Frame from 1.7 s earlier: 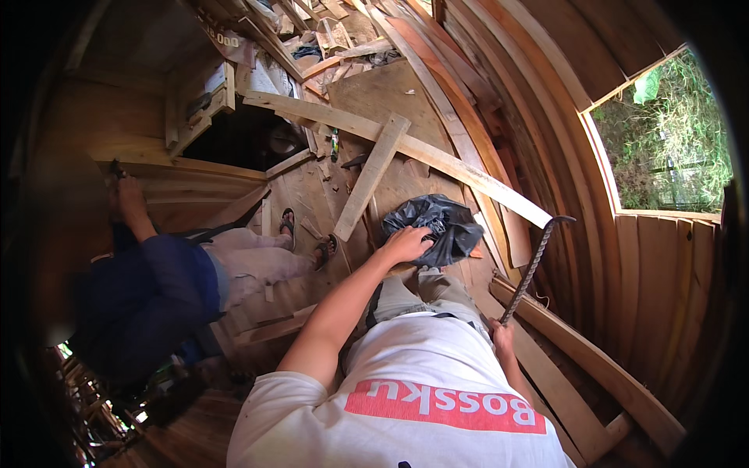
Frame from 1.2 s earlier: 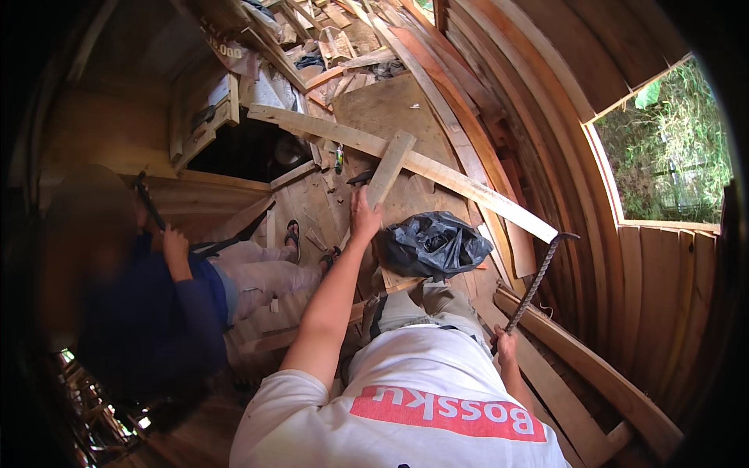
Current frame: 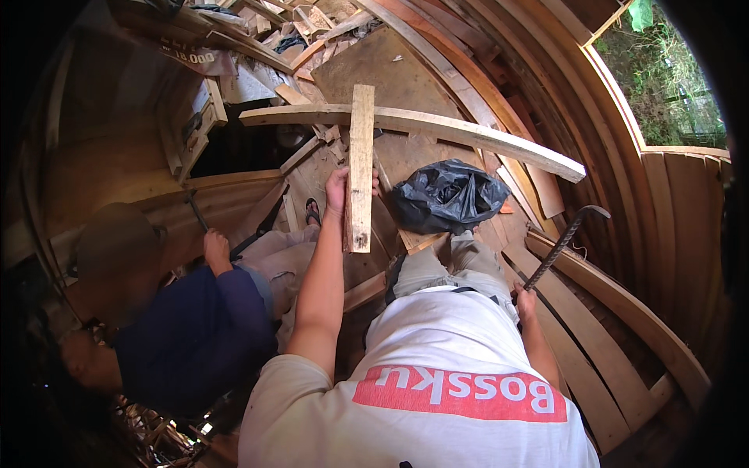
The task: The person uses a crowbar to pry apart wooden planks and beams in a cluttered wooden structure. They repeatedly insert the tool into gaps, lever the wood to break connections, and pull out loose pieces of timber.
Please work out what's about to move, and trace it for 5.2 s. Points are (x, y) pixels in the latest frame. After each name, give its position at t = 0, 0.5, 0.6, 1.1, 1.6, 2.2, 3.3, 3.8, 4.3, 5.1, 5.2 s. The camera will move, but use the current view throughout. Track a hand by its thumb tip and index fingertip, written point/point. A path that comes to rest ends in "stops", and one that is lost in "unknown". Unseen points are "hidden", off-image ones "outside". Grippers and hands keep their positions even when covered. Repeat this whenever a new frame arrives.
ribbed steel crowbar: (558, 248) (556, 248) (552, 248) (541, 258) (543, 265) (545, 272) (550, 270) (555, 276) (550, 239) (539, 187) (531, 184)
short wooden plank: (360, 167) (403, 163) (427, 174) (489, 230) (493, 235) (500, 231) hidden hidden hidden hidden hidden
long wooden beam with attached block: (415, 122) (415, 122) (415, 122) (415, 122) (415, 122) (415, 122) (421, 128) (428, 129) (276, 14) (111, 126) (135, 144)
left hand: (345, 166)/(371, 162) (393, 176)/(410, 174) (414, 177)/(436, 179) (490, 219)/(496, 226) (500, 246)/(496, 226) (511, 241)/(502, 230) (450, 142)/(451, 112) (434, 139)/(438, 112) outside (28, 224)/(34, 160) (71, 208)/(77, 151)
right hand: (516, 279)/(513, 292) (516, 281)/(511, 292) (515, 280)/(511, 289) (507, 284)/(503, 292) (508, 286)/(502, 298) (510, 295)/(504, 306) (514, 291)/(509, 303) (517, 297)/(512, 308) (513, 271)/(510, 281) (524, 244)/(528, 260) (528, 239)/(535, 255)

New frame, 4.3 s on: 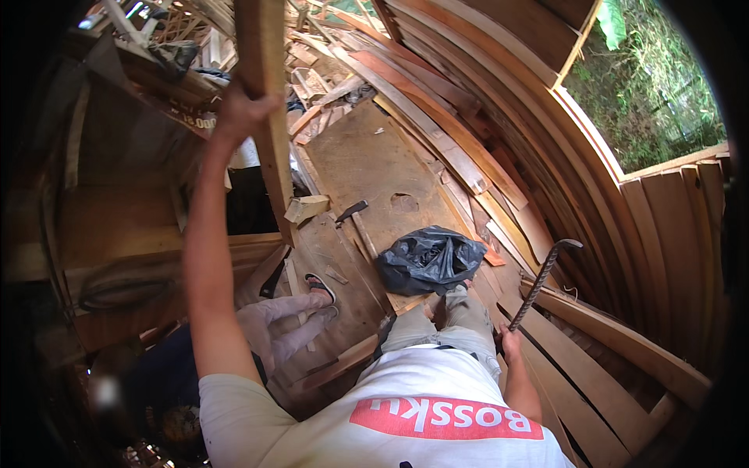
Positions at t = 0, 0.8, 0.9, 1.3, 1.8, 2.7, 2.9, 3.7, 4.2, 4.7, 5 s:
ribbed steel crowbar: (536, 287) (517, 241) (507, 240) (510, 234) (471, 239) (306, 197) (299, 198) (318, 201) (324, 200) (331, 196) (335, 192)
long wooden beam with attached block: (264, 99) (119, 202) (138, 221) (224, 209) (251, 196) (337, 199) (336, 200) (332, 202) (342, 199) (348, 196) (338, 197)
left hand: (280, 94)/(263, 73) (54, 262)/(61, 211) (94, 259)/(99, 212) (199, 233)/(208, 199) (262, 208)/(273, 182) (347, 212)/(363, 194) (347, 213)/(365, 194) (346, 199)/(347, 196) (355, 198)/(357, 196) (345, 206)/(342, 203) (305, 193)/(309, 200)
right hand: (501, 323)/(499, 332) (506, 297)/(512, 311) (509, 292)/(517, 306) (522, 297)/(531, 301) (503, 294)/(520, 302) (329, 202)/(329, 184) (322, 203)/(322, 186) (345, 214)/(341, 196) (347, 211)/(347, 196) (342, 205)/(346, 190) (345, 202)/(348, 187)

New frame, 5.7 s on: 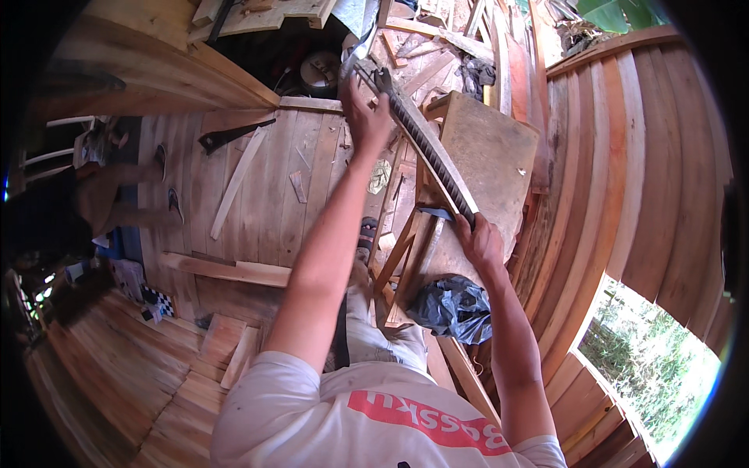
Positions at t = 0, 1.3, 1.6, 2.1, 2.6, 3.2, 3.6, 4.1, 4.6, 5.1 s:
ribbed steel crowbar: (451, 187) (442, 189) (445, 205) (437, 204) (449, 206) (453, 229) (433, 209) (425, 217) (450, 264) (492, 321)
long wooden beam with attached block: (451, 173) (454, 186) (461, 201) (459, 206) (465, 208) (463, 209) (462, 204) (461, 206) (466, 216) (486, 239)
left hand: (389, 95)/(361, 77) (387, 81)/(383, 69) (385, 78)/(381, 68) (380, 79)/(381, 67) (373, 74)/(384, 69) (379, 63)/(379, 61) (382, 62)/(380, 61) (386, 79)/(381, 81) (389, 98)/(386, 92) (470, 298)/(470, 299)
right hand: (460, 217)/(473, 224) (450, 219)/(462, 222) (463, 254)/(477, 248) (458, 256)/(471, 247) (467, 256)/(476, 249) (466, 292)/(478, 288) (450, 312)/(454, 310) (435, 297)/(438, 297) (447, 344)/(446, 343) (467, 389)/(462, 390)

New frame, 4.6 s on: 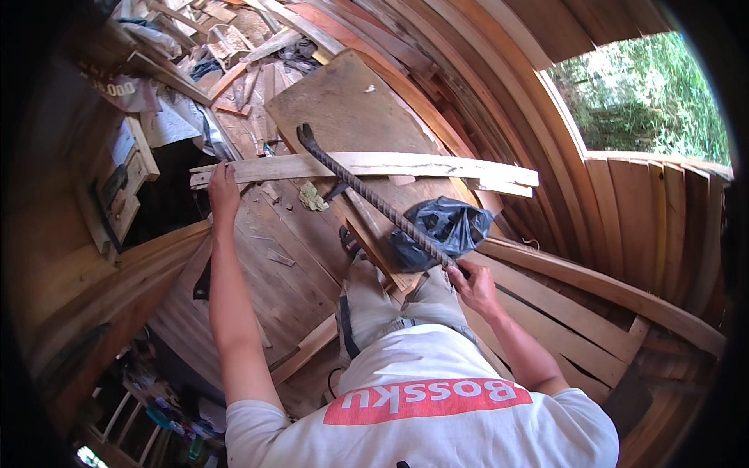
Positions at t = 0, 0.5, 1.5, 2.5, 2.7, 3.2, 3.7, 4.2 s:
ribbed steel crowbar: (389, 212) (474, 215) (492, 240) (476, 250) (484, 241) (461, 215) (448, 150) (429, 97)
long wooden beam with attached block: (374, 164) (400, 164) (406, 163) (392, 201) (404, 187) (340, 182) (319, 154) (354, 132)
left hand: (232, 165)/(230, 161) (439, 215)/(442, 215) (395, 180)/(392, 148) (399, 216)/(382, 200) (415, 201)/(394, 186) (356, 209)/(325, 204) (331, 156)/(300, 160) (363, 130)/(335, 139)
right hand: (448, 270)/(453, 267) (512, 285)/(510, 289) (521, 309)/(519, 313) (516, 323)/(516, 327) (521, 318)/(521, 323) (526, 286)/(528, 294) (513, 177)/(522, 189) (487, 110)/(497, 113)

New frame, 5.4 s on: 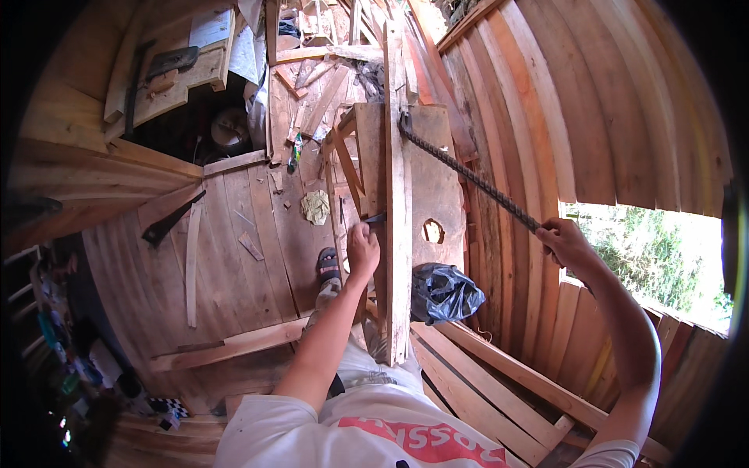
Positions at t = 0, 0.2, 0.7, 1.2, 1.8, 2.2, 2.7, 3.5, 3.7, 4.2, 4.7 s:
ribbed steel crowbar: (494, 193) (501, 185) (511, 182) (507, 186) (526, 163) (538, 140) (545, 120) (549, 147) (545, 165) (538, 198) (512, 225)
hammer with wooden handle: (373, 219) (373, 219) (376, 216) (364, 216) (395, 153) (402, 139) (402, 132) (395, 127) (395, 127) (393, 126) (413, 124)
left hand: (374, 231)/(367, 228) (383, 253)/(371, 252) (393, 250)/(373, 225) (345, 247)/(338, 233) (365, 179)/(365, 164) (380, 170)/(377, 156) (398, 168)/(389, 155) (408, 162)/(395, 152) (407, 165)/(394, 154) (404, 162)/(389, 150) (403, 123)/(400, 107)
right hand: (539, 231)/(540, 236) (547, 215)/(548, 220) (550, 210)/(553, 211) (536, 208)/(538, 207) (562, 187)/(566, 180) (580, 158)/(582, 154) (584, 134)/(589, 134) (579, 163)/(581, 162) (577, 181)/(578, 182) (558, 217)/(563, 222) (533, 258)/(539, 257)

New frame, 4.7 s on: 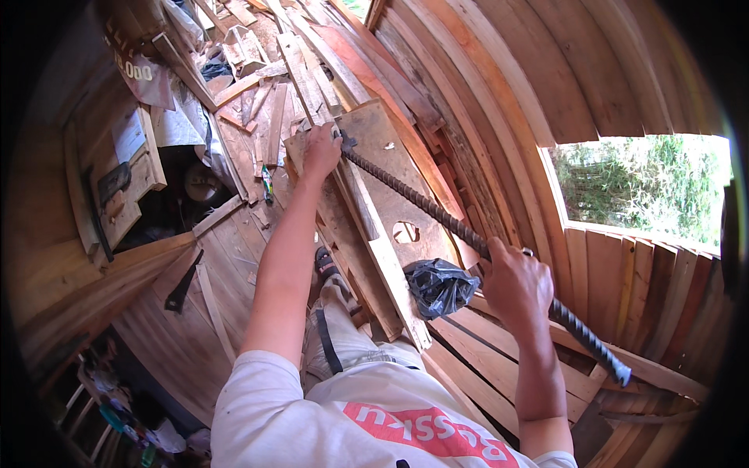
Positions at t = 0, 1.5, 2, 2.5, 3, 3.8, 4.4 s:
ribbed steel crowbar: (462, 230) (422, 260) (413, 258) (400, 263) (389, 260) (398, 253) (421, 314)
left hand: (339, 139)/(331, 123) (333, 132)/(328, 129) (337, 136)/(332, 130) (334, 138)/(331, 132) (335, 140)/(331, 133) (336, 127)/(335, 122) (411, 205)/(413, 205)
right hand: (492, 261)/(501, 257) (441, 305)/(452, 295) (433, 305)/(442, 304) (420, 311)/(428, 310) (408, 311)/(417, 309) (417, 302)/(423, 298) (435, 375)/(441, 369)

